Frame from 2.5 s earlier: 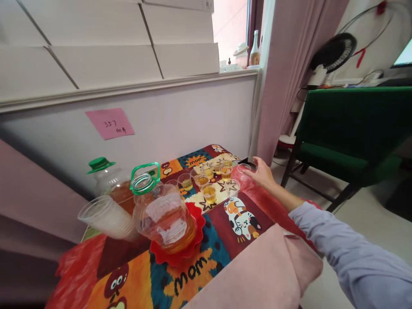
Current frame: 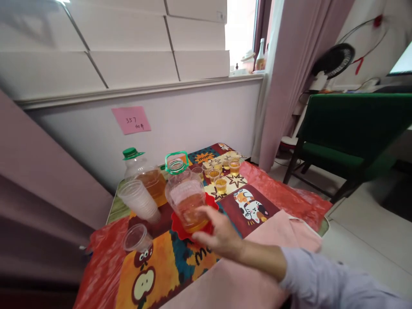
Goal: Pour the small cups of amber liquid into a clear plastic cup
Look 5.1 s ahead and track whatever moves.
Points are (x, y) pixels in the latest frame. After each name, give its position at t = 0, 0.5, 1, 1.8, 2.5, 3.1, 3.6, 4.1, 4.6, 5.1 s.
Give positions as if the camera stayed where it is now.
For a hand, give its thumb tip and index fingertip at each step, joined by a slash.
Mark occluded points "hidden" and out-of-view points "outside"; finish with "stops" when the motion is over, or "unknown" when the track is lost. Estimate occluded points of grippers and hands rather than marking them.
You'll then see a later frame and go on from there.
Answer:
small clear cup for amber liquid: (234, 166) (235, 163) (237, 168) (190, 154) (187, 154) (188, 153) (190, 151) stops
right hand: (193, 235)/(195, 211) (233, 171)/(239, 165) (232, 167)/(235, 162) (181, 160)/(182, 147) (184, 166)/(180, 151) (188, 164)/(180, 148) (187, 161)/(177, 145) (189, 161)/(175, 146) (190, 158)/(174, 144) (190, 156)/(172, 142)

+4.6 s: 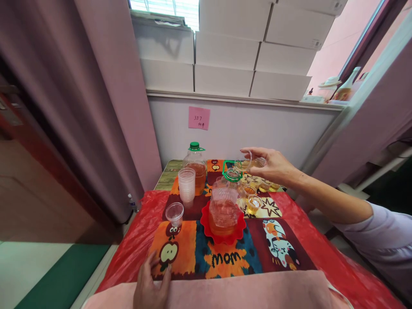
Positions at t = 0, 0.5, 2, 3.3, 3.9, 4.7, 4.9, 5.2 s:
small clear cup for amber liquid: (252, 161) (251, 161) (237, 163) (182, 254) (181, 259) stops
small clear cup for amber liquid: (254, 205) (254, 205) (254, 205) (256, 203) (275, 189) (251, 166) (250, 165) (248, 166)
left hand: (169, 263)/(155, 252) (169, 263)/(154, 253) (169, 263)/(156, 253) (195, 256)/(180, 249) (192, 260)/(178, 252) stops
right hand: (251, 170)/(240, 152) (251, 168)/(239, 151) (246, 167)/(223, 155) (252, 204)/(260, 197) (270, 191)/(273, 180) (247, 172)/(248, 157) (246, 173)/(246, 157) (245, 175)/(244, 158)

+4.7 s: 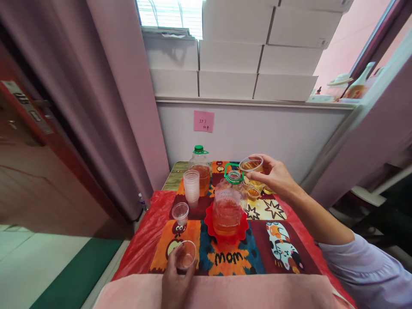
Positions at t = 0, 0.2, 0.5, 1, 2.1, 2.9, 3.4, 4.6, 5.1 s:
small clear cup for amber liquid: (185, 256) (185, 256) (186, 256) (185, 256) (186, 255) (186, 256) (186, 256) (220, 266) (205, 255)
small clear cup for amber liquid: (252, 169) (250, 169) (249, 169) (250, 166) (251, 165) (245, 165) (238, 165) (223, 262) hidden
left hand: (193, 258)/(183, 248) (193, 257)/(183, 248) (194, 257)/(184, 248) (193, 258)/(183, 248) (193, 256)/(184, 247) (193, 257)/(184, 248) (193, 258)/(183, 248) (231, 267)/(215, 248) unknown
right hand: (246, 175)/(248, 160) (245, 176)/(247, 160) (246, 178)/(245, 161) (247, 176)/(244, 158) (247, 175)/(239, 155) (247, 174)/(233, 157) (245, 169)/(226, 159) (233, 302)/(232, 240) (250, 195)/(260, 189)

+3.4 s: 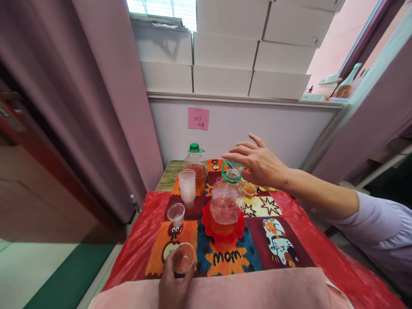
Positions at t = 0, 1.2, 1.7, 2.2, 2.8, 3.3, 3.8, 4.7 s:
small clear cup for amber liquid: (183, 259) (219, 267) (203, 257) (189, 248) (188, 251) stops
small clear cup for amber liquid: (236, 163) (220, 264) hidden hidden hidden hidden hidden hidden
small clear cup for amber liquid: (249, 191) (249, 191) (249, 188) (252, 189) (264, 170) (247, 168) (248, 166) (251, 162)
left hand: (190, 260)/(180, 251) (230, 267)/(213, 249) unknown
right hand: (243, 167)/(224, 158) (234, 304)/(231, 240) (246, 193)/(256, 186) (248, 190)/(254, 186) (262, 174)/(259, 159) (244, 175)/(243, 159) (245, 175)/(242, 157) (247, 171)/(240, 153)

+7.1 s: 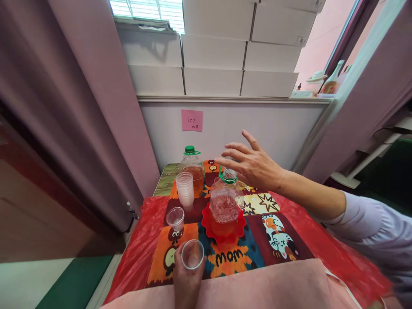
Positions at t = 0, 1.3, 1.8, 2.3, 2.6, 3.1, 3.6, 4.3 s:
small clear cup for amber liquid: hidden (279, 177) (275, 176) (279, 158) (256, 163) (244, 165) (243, 163) (241, 162)
right hand: (240, 168)/(215, 163) (275, 180)/(282, 172) (272, 177)/(278, 175) (276, 160)/(275, 151) (253, 170)/(251, 155) (243, 174)/(238, 157) (243, 172)/(235, 155) (244, 170)/(233, 154)

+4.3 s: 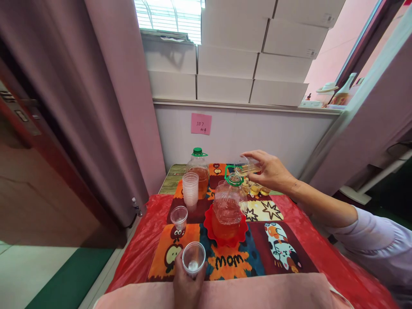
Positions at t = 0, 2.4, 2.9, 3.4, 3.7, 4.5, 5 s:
small clear cup for amber liquid: (266, 186) (266, 186) (268, 186) (272, 170) (255, 166) (252, 169) (250, 167)
right hand: (250, 173)/(240, 158) (276, 189)/(282, 182) (267, 184)/(272, 180) (272, 170)/(273, 161) (256, 172)/(253, 157) (249, 175)/(240, 157) (251, 174)/(238, 157)

